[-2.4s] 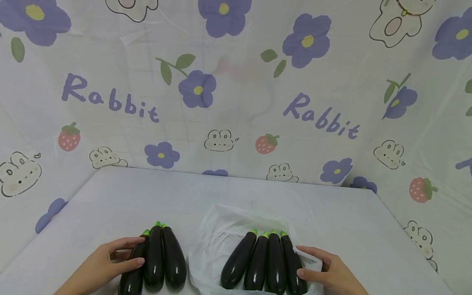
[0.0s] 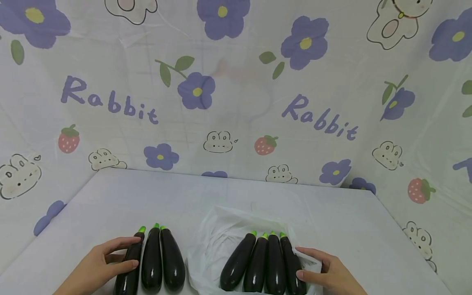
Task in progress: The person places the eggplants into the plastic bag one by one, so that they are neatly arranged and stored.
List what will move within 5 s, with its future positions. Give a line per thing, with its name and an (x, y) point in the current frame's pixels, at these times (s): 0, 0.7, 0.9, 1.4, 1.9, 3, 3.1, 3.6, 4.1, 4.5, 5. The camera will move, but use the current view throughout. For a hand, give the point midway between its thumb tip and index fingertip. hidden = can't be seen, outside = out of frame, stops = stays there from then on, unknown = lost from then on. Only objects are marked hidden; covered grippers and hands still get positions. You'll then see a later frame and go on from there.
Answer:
dark purple eggplant with green stem: (130, 266) (129, 265) (129, 264) (130, 263) (133, 264) (139, 265) (139, 264) (141, 265) (146, 263) (153, 262) (173, 257)
left hand: (153, 240) (152, 238) (151, 237) (152, 236) (154, 236) (158, 238) (159, 238) (160, 239) (165, 238) (171, 233) (191, 227)

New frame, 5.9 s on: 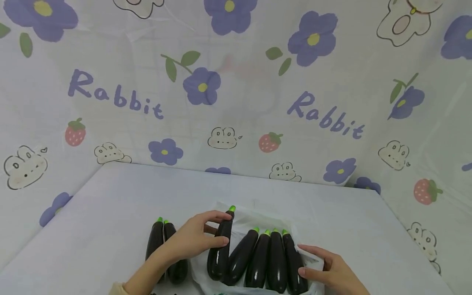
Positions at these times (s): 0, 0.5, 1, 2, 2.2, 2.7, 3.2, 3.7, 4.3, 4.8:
left hand: (236, 220) (238, 223) (238, 230) (237, 229) (237, 229) (197, 215) (160, 220) (162, 226) (167, 230) (170, 233)

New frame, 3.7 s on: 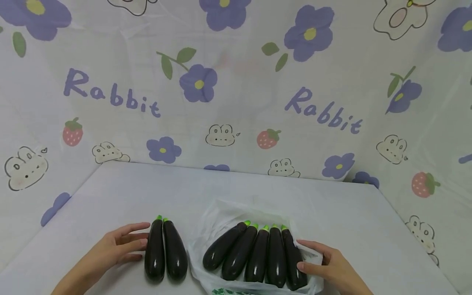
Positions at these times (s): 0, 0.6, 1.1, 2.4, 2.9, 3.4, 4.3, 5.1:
dark purple eggplant with green stem: (155, 250) (156, 249) (155, 249) (153, 246) (153, 246) (153, 246) (155, 240) (166, 228)
left hand: (161, 224) (166, 228) (169, 231) (170, 233) (171, 232) (170, 233) (170, 231) (178, 222)

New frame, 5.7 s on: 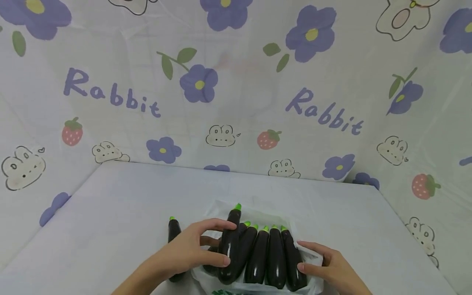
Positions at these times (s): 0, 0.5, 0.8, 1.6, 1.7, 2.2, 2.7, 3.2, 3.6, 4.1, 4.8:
dark purple eggplant with green stem: (230, 245) (270, 248) (271, 251) (271, 253) stops
dark purple eggplant with green stem: (174, 232) (174, 232) (174, 232) (174, 232) (174, 232) (174, 232) (174, 232) (174, 232) (174, 232) (174, 232) (166, 252)
left hand: (238, 233) (273, 236) (276, 238) (277, 241) (277, 242) (274, 238) (272, 238) (267, 233) (198, 216) (182, 221) (184, 225)

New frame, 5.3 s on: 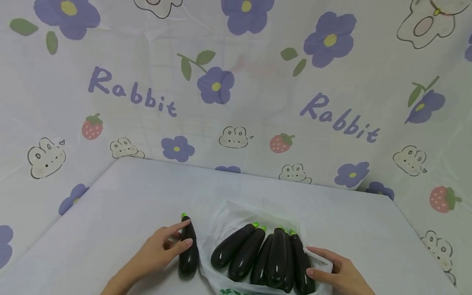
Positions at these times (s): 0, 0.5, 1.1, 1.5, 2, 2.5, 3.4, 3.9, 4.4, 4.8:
dark purple eggplant with green stem: (188, 246) (186, 247) (183, 248) (181, 250) (179, 242) (180, 241) (182, 241) (186, 237) (226, 243) (248, 244)
left hand: (199, 223) (200, 227) (198, 228) (197, 230) (192, 223) (193, 223) (194, 223) (196, 220) (235, 225) (257, 225)

